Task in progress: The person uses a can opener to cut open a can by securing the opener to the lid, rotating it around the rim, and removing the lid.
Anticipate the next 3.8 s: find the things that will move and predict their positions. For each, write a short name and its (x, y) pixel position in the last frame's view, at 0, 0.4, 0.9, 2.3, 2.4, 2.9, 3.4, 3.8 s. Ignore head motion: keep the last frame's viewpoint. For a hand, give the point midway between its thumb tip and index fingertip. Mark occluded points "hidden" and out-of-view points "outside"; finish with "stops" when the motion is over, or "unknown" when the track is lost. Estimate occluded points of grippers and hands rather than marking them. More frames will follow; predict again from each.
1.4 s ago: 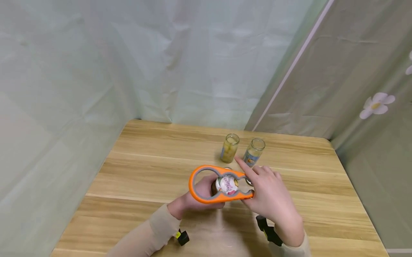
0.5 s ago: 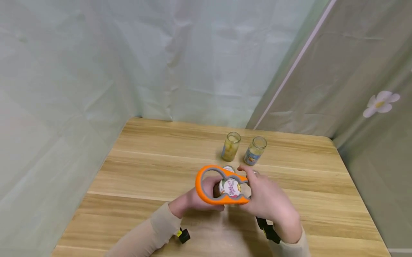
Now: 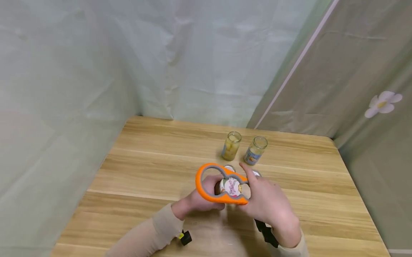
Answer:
orange and gray jar opener: (225, 185) (218, 174) (218, 176) (218, 191) (217, 191) (222, 189) (231, 172) hidden
glass jar of brown jam with pink label: (221, 189) (217, 181) (218, 184) (216, 195) (216, 195) (216, 193) (215, 181) hidden
white jar lid with pink print: (232, 187) (224, 174) (224, 177) (224, 190) (224, 190) (229, 188) (237, 174) hidden
left hand: (223, 195) (223, 183) (222, 191) (230, 198) (231, 198) (224, 196) (215, 191) unknown
right hand: (230, 183) (231, 175) (232, 180) (232, 184) (232, 184) (233, 183) (242, 174) unknown

